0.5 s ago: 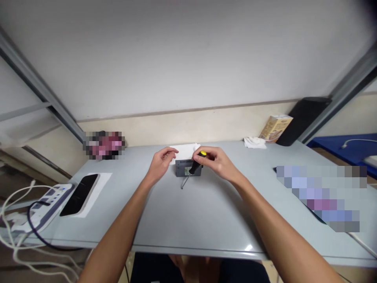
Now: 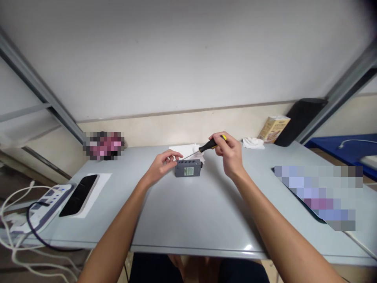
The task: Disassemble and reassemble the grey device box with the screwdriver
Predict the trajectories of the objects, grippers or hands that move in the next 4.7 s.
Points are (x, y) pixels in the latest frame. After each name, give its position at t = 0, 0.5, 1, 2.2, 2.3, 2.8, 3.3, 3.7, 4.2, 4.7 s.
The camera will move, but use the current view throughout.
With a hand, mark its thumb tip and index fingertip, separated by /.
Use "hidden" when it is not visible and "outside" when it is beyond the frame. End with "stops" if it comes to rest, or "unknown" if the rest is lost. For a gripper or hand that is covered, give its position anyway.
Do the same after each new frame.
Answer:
black and yellow screwdriver: (204, 147) (205, 146) (204, 147) (209, 144) (211, 143) (216, 147) stops
left hand: (178, 161)/(183, 159) (179, 158)/(180, 159) (179, 158)/(179, 162) (178, 161)/(181, 160) (178, 161)/(181, 160) (183, 173)/(184, 164) (180, 163)/(183, 160) (190, 166)/(197, 163) stops
right hand: (213, 135)/(210, 141) (216, 134)/(212, 140) (213, 135)/(210, 141) (219, 133)/(216, 138) (222, 133)/(219, 138) (225, 140)/(223, 144) (233, 133)/(228, 141) (227, 131)/(223, 141) stops

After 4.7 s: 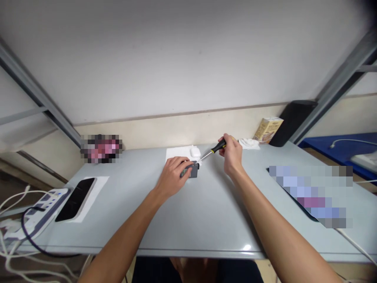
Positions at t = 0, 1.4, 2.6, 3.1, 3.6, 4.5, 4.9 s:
black and yellow screwdriver: (215, 149) (216, 146) (197, 152) (197, 150) (199, 148) (207, 149) (194, 164)
left hand: (189, 168)/(195, 165) (171, 155)/(173, 155) (172, 159)/(175, 160) (173, 160)/(174, 161) (168, 161)/(170, 161) (182, 168)/(183, 170) (179, 164)/(182, 165)
right hand: (223, 132)/(220, 143) (225, 133)/(222, 141) (204, 139)/(200, 147) (207, 139)/(202, 145) (210, 137)/(205, 143) (216, 136)/(213, 144) (194, 150)/(197, 158)

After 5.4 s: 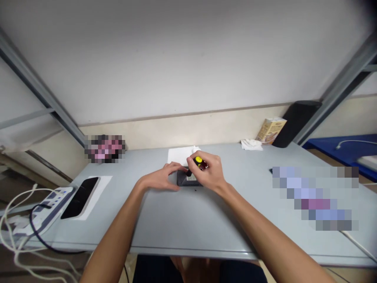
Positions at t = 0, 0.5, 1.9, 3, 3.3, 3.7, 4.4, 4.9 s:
black and yellow screwdriver: (191, 168) (208, 154) (201, 151) (202, 167) (203, 151) (198, 149) (176, 172) (191, 151)
tiny black screw: (196, 190) (196, 190) (196, 190) (196, 190) (181, 163) (160, 189) (160, 186) (171, 157)
left hand: (180, 187)/(188, 172) (183, 171)/(185, 172) (179, 163)/(180, 164) (168, 159)/(170, 162) (169, 154)/(174, 157) (166, 154)/(171, 159) (163, 153)/(168, 157) (171, 159)/(173, 159)
right hand: (189, 158)/(191, 166) (217, 137)/(213, 147) (211, 137)/(207, 146) (199, 152)/(202, 161) (211, 139)/(208, 145) (207, 140)/(203, 145) (178, 165)/(177, 167) (197, 145)/(194, 149)

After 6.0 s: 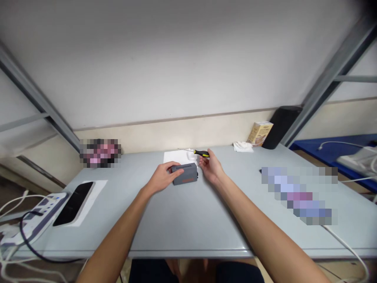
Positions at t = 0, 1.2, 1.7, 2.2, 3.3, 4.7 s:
black and yellow screwdriver: (200, 153) (196, 154) (195, 160) (197, 162) (193, 161) (197, 163)
grey device box with circuit board: (184, 174) (187, 180) (184, 182) stops
grey device box cover: hidden (191, 179) (197, 178) (204, 178) stops
left hand: (183, 170)/(182, 168) (180, 176)/(186, 167) (178, 179)/(183, 165) (172, 175)/(179, 167) (178, 172)/(181, 173) (180, 161)/(183, 159)
right hand: (208, 149)/(204, 151) (204, 144)/(201, 150) (201, 148)/(198, 155) (199, 147)/(200, 157) (198, 146)/(198, 156) (195, 152)/(199, 161)

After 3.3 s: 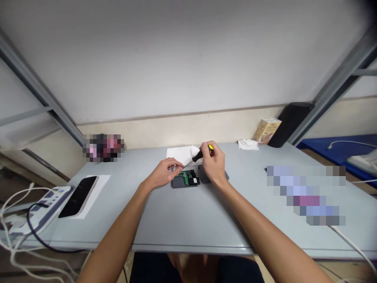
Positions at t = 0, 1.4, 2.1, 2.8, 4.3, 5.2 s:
left hand: (181, 168)/(184, 169) (183, 158)/(186, 156) (189, 162)/(192, 164) (191, 183)/(193, 175) (193, 185)/(190, 181) (193, 185)/(190, 181)
right hand: (203, 143)/(202, 152) (200, 148)/(203, 157) (200, 149)/(202, 158) (197, 149)/(199, 158) (199, 145)/(198, 148) (200, 145)/(199, 142)

